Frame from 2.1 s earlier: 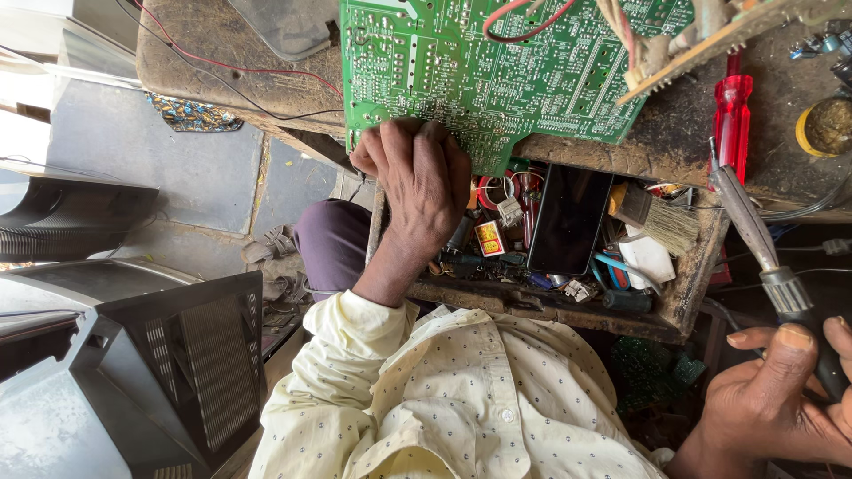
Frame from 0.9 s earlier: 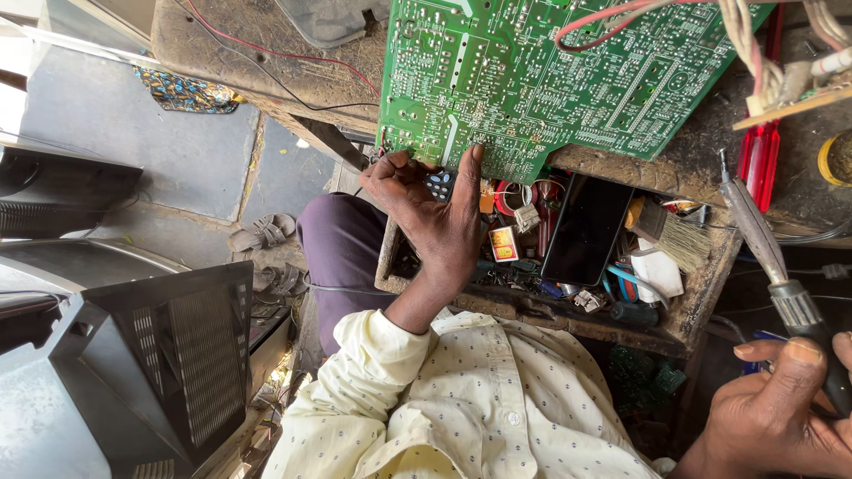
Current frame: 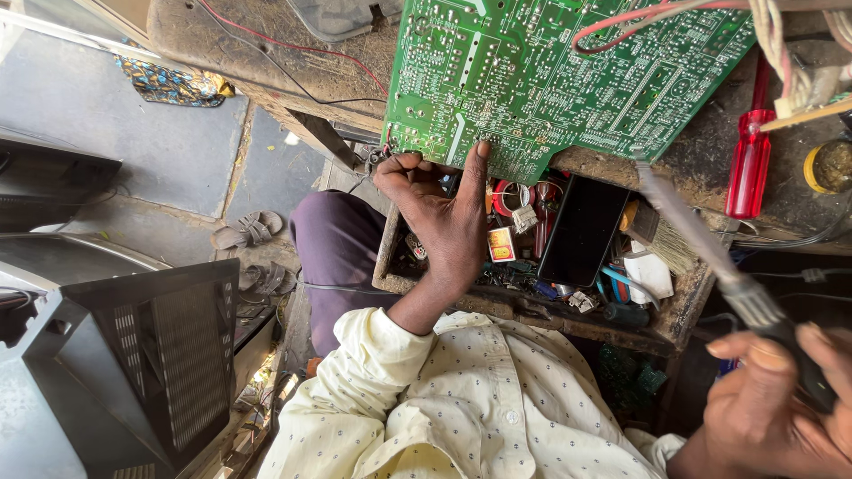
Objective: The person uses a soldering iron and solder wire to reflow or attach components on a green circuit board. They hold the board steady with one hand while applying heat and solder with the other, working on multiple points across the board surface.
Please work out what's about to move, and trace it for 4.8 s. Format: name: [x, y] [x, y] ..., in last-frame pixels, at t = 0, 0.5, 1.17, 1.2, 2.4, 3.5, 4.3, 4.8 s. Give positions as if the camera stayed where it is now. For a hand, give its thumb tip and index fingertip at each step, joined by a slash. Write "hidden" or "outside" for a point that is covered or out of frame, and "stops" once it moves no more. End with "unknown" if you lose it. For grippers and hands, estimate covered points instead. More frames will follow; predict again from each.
soldering iron with black handle: [745, 295] [634, 228] [608, 195] [609, 196] [618, 155] [629, 152] [693, 171] [797, 267]
right hand: [773, 348]/[800, 337] [672, 249]/[684, 242] [651, 205]/[654, 195] [650, 206]/[654, 197] [661, 163]/[685, 145] [679, 137]/[688, 132] [766, 192]/[764, 192] outside/[832, 318]

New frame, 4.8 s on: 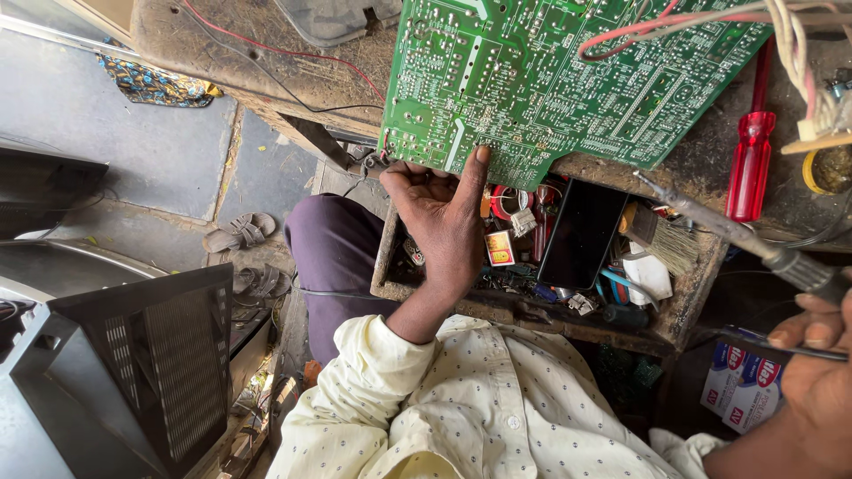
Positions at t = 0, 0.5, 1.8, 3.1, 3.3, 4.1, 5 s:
soldering iron with black handle: [796, 267] [697, 238] [588, 186] [586, 192] [581, 188] [551, 227] [564, 242]
right hand: outside/[831, 318] [756, 265]/[757, 263] [650, 224]/[683, 199] [634, 226]/[663, 207] [625, 229]/[650, 200] [593, 290]/[585, 243] [598, 282]/[606, 252]

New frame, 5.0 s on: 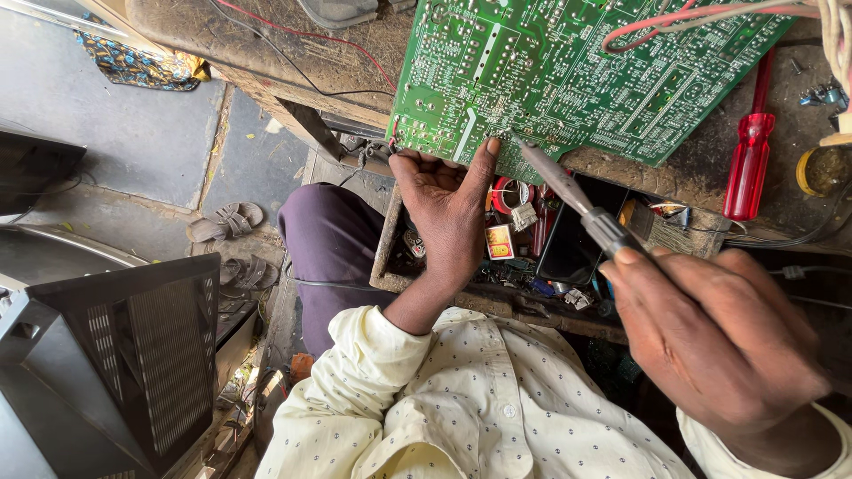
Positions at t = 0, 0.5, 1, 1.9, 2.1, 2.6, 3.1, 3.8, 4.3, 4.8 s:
soldering iron with black handle: [603, 229] [813, 270] outside hidden hidden outside outside outside hidden hidden
small blue screwdriver: hidden hidden hidden hidden hidden hidden hidden outside outside [608, 275]
left hand: [489, 146]/[442, 143] [490, 147]/[445, 145] [474, 164]/[429, 136] [435, 255]/[412, 260] [453, 268]/[434, 254] [469, 276]/[490, 257] [512, 326]/[531, 291] [486, 276]/[492, 257] [498, 278]/[497, 257] [486, 234]/[473, 208]
right hand: [620, 272]/[633, 242] [809, 349]/[816, 338] outside [832, 298]/outside [626, 308]/[636, 301] [546, 302]/[559, 285] [510, 346]/[533, 298] outside outside [599, 279]/[610, 275]

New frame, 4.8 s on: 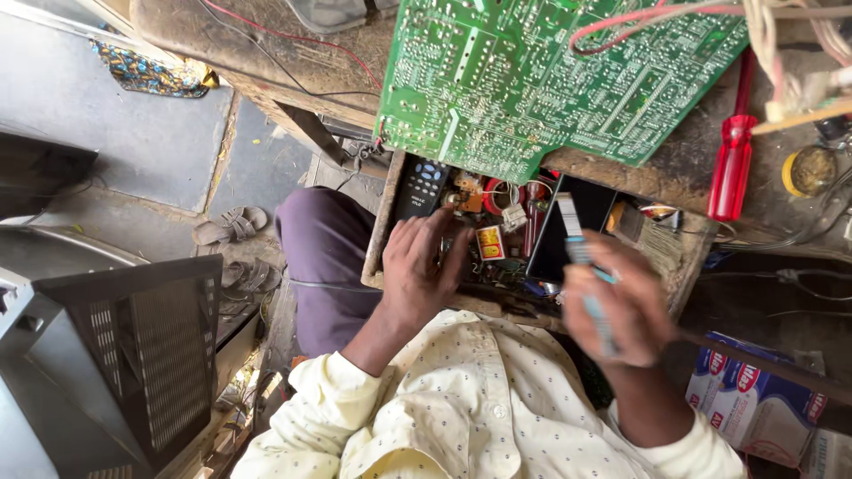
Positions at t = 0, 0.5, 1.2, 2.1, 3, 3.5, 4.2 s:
small blue screwdriver: [583, 273] [492, 203] [483, 197] [520, 193] [553, 179] [540, 199] [534, 195]
left hand: [465, 233]/[451, 206] [438, 222]/[423, 204] [439, 220]/[425, 203] [440, 221]/[426, 202] [443, 220]/[428, 203] [442, 220]/[429, 206] [451, 215]/[440, 203]
right hand: [575, 278]/[584, 273] [484, 203]/[480, 201] [473, 200]/[468, 195] [507, 193]/[526, 177] [541, 175]/[553, 161] [530, 199]/[549, 181] [521, 191]/[544, 178]

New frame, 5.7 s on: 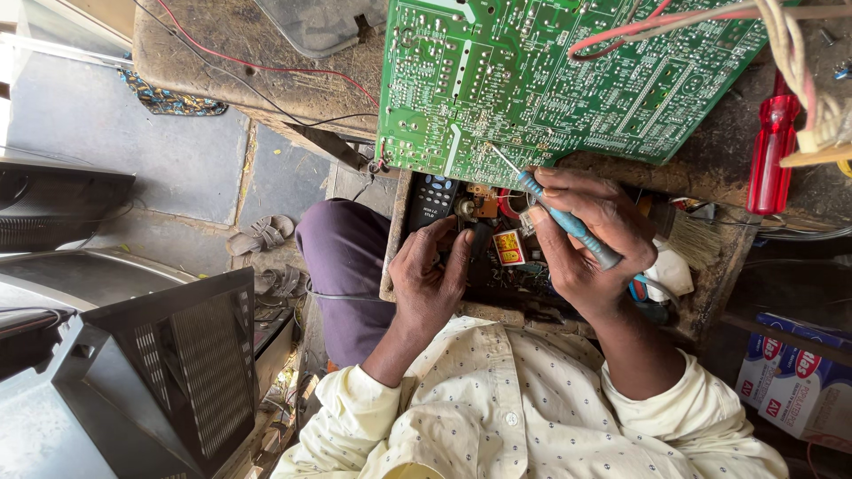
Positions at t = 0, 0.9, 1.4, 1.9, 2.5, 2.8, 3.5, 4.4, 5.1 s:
soldering iron with black handle: hidden hidden outside hidden hidden hidden [631, 200] [621, 185] [626, 178]
small blue screwdriver: [552, 206] [560, 208] [767, 243] [797, 58] stops
left hand: [467, 236]/[453, 220] [468, 237]/[454, 221] [451, 242]/[440, 224] [442, 246]/[432, 231] [478, 210]/[458, 191] [476, 181]/[449, 179] [474, 161]/[443, 152] [471, 159]/[435, 140] [468, 158]/[431, 134]
right hand: [535, 204]/[551, 193] [543, 207]/[558, 197] [736, 223]/[778, 208] outside outside outside [708, 201]/[712, 195] [701, 184]/[706, 179] [714, 174]/[716, 167]

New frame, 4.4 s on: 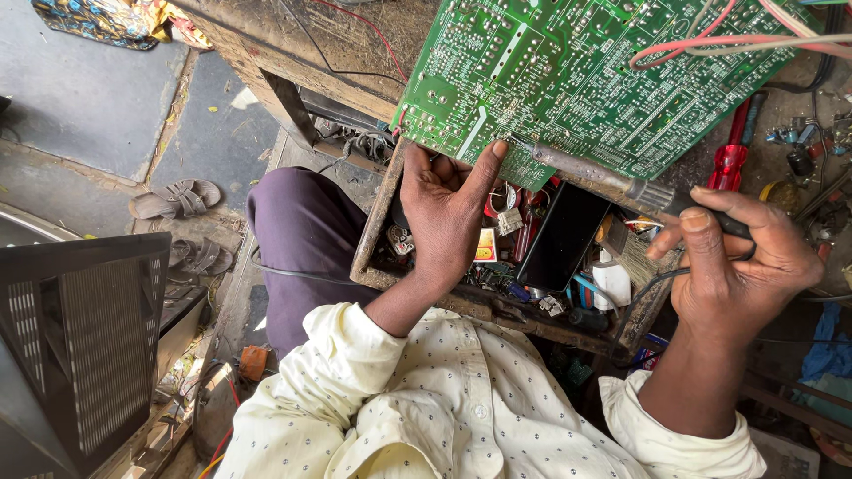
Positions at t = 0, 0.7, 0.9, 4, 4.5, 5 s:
left hand: [495, 150]/[458, 125] [494, 149]/[455, 118] [494, 150]/[454, 118] [438, 220]/[422, 199] [338, 290]/[332, 268] [370, 312]/[366, 299]
right hand: [695, 207]/[697, 203] [705, 200]/[707, 194] [705, 194]/[712, 185] unknown

